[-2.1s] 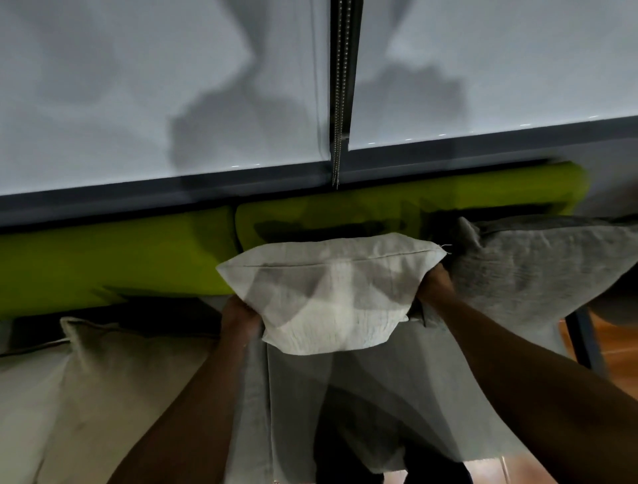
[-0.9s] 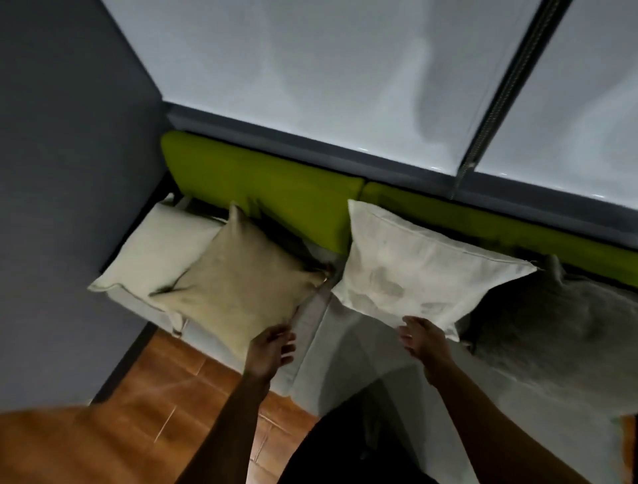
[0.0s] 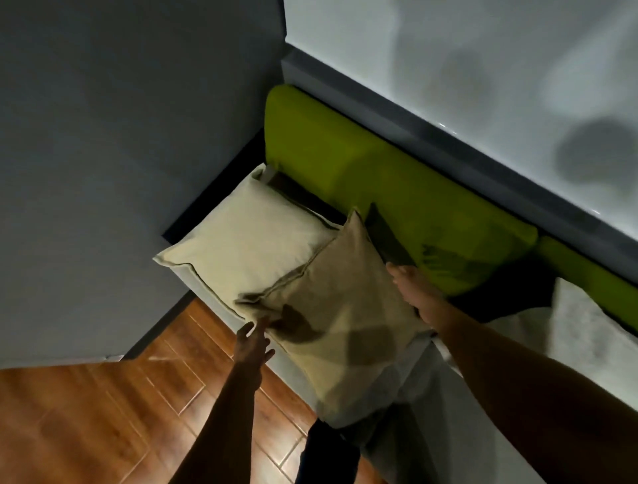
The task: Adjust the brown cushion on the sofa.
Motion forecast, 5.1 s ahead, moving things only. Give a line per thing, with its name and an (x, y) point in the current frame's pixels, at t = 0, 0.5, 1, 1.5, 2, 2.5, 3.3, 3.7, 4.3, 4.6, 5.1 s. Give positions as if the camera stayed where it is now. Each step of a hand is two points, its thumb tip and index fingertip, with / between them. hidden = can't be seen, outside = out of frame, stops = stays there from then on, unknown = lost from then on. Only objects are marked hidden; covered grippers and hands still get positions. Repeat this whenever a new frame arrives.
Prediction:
brown cushion: (339, 314) (345, 316) (347, 352) (346, 401) (347, 398) (356, 368) (413, 276) (403, 263) (405, 264) (415, 268) (435, 275)
left hand: (271, 317)/(258, 323) (283, 297)/(280, 308) (298, 348)/(269, 339) (408, 431)/(360, 358) (356, 399)/(343, 386) (300, 326)/(304, 321) (383, 197)/(376, 196) (377, 181)/(369, 189) (378, 170)/(371, 186) (334, 183)/(336, 183) (223, 216)/(227, 217)
right hand: (388, 262)/(389, 278) (341, 249)/(370, 249) (374, 353)/(393, 298) (391, 448)/(410, 372) (458, 443)/(462, 446) (522, 429)/(489, 408) (556, 289)/(524, 298) (530, 261)/(516, 268) (539, 271)/(527, 285) (512, 276)/(498, 298) (340, 271)/(328, 291)

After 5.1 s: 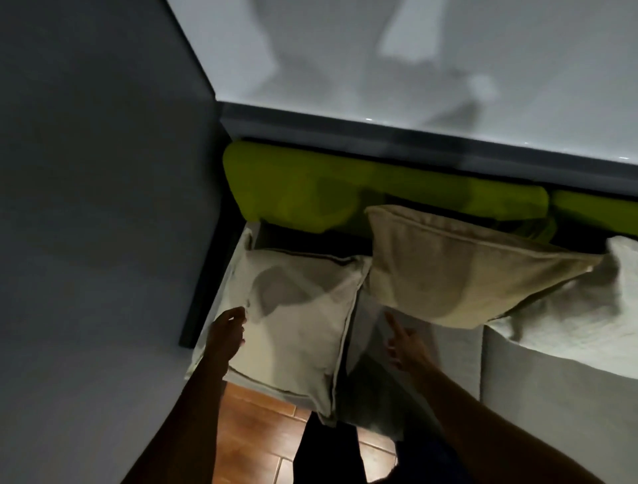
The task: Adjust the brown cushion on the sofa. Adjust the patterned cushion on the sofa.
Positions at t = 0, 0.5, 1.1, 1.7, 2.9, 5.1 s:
cream floral patterned cushion: (284, 321) (279, 320) (278, 320) (264, 321) (291, 321) (283, 226)
left hand: (243, 314)/(245, 311) (216, 310)/(212, 313) (231, 305)/(232, 316) (259, 348)/(231, 332) (184, 463)/(259, 393) unknown
right hand: (388, 319)/(384, 341) (327, 299)/(335, 317) (309, 288)/(331, 306) (268, 300)/(301, 303) (369, 367)/(346, 307) (281, 222)/(287, 181)

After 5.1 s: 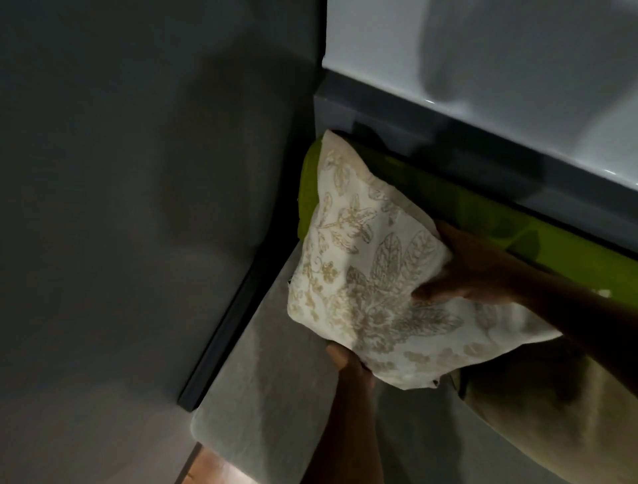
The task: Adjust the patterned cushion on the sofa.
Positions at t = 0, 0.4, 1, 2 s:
right hand: (413, 302)/(417, 223) (412, 294)/(408, 221) (498, 287)/(501, 240) (588, 312)/(578, 296)

